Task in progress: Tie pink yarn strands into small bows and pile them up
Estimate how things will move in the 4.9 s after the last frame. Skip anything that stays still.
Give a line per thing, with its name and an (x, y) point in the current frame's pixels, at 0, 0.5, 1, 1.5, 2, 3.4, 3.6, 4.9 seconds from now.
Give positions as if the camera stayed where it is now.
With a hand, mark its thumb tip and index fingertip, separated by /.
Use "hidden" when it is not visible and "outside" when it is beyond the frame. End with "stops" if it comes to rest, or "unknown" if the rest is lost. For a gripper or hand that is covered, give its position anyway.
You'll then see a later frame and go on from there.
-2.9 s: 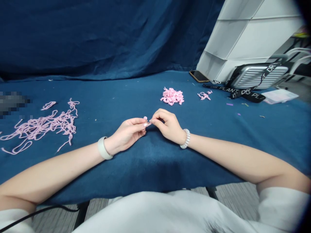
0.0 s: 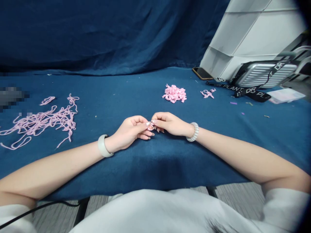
right hand: (151, 122)/(154, 127) (152, 119)/(155, 123) (152, 125)/(153, 127) (154, 127)/(152, 127) (153, 128)/(153, 129) (153, 129)/(153, 131) (154, 128)/(152, 130) (155, 125)/(154, 129)

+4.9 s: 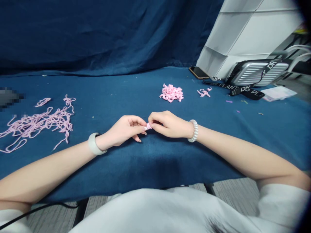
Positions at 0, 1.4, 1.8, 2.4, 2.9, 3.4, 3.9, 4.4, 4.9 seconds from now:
right hand: (152, 125)/(152, 128) (151, 126)/(150, 126) (151, 126)/(147, 126) (149, 128)/(145, 128) (150, 119)/(151, 127) (150, 116)/(154, 125) (149, 118)/(153, 127) (148, 119)/(151, 127) (146, 123)/(150, 130)

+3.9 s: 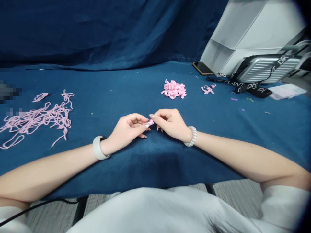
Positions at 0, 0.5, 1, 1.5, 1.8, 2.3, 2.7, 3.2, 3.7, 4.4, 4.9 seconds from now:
left hand: (150, 126)/(149, 122) (153, 127)/(148, 127) (151, 126)/(145, 128) (148, 126)/(144, 126) (146, 124)/(140, 125) (147, 126)/(144, 124) (147, 127)/(145, 125) (146, 126)/(145, 127) (144, 123)/(142, 123) (147, 124)/(145, 128) (146, 125)/(144, 128)
right hand: (150, 116)/(154, 125) (149, 117)/(152, 125) (146, 121)/(151, 128) (147, 122)/(151, 128) (146, 120)/(152, 126) (146, 119)/(152, 127) (146, 119)/(151, 127) (146, 120)/(151, 127) (146, 120)/(150, 127) (146, 119)/(151, 126) (147, 115)/(154, 124)

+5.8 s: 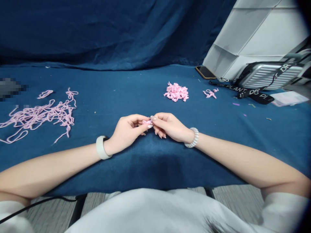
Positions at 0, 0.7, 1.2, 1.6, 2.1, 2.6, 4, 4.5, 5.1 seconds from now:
left hand: (152, 126)/(151, 121) (153, 125)/(153, 123) (152, 124)/(152, 123) (153, 125)/(151, 124) (152, 125)/(151, 123) (145, 119)/(145, 118) (151, 124)/(149, 127) (149, 121)/(148, 125) (145, 118)/(143, 121)

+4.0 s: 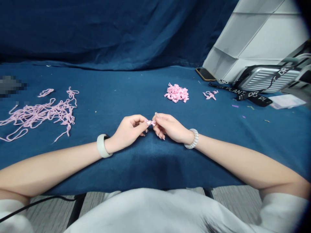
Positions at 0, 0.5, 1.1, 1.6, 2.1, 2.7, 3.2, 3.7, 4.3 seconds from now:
left hand: (152, 124)/(150, 127) (150, 121)/(149, 125) (145, 118)/(144, 121) (150, 123)/(148, 127) (148, 124)/(146, 125) (148, 125)/(147, 123) (149, 126)/(147, 127) (148, 124)/(146, 125) (148, 122)/(149, 121)
right hand: (153, 114)/(155, 125) (149, 123)/(154, 130) (150, 121)/(156, 129) (149, 120)/(154, 129) (149, 122)/(153, 130) (148, 125)/(154, 132) (147, 127)/(150, 132) stops

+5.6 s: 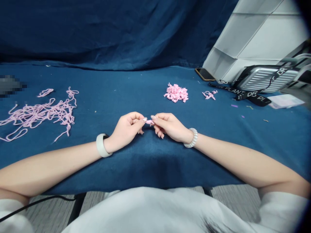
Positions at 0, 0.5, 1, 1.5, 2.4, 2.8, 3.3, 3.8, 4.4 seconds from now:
left hand: (148, 120)/(145, 123) (149, 120)/(148, 125) (147, 118)/(145, 125) (151, 121)/(150, 125) (146, 117)/(146, 123) (146, 114)/(153, 129) (153, 126)/(150, 129) (153, 125)/(149, 129) (150, 121)/(149, 125)
right hand: (150, 117)/(155, 127) (149, 120)/(155, 127) (151, 119)/(156, 127) (149, 122)/(151, 127) (152, 120)/(155, 126) (157, 130)/(151, 130) (161, 110)/(155, 121) (150, 121)/(155, 129) (150, 121)/(155, 130)

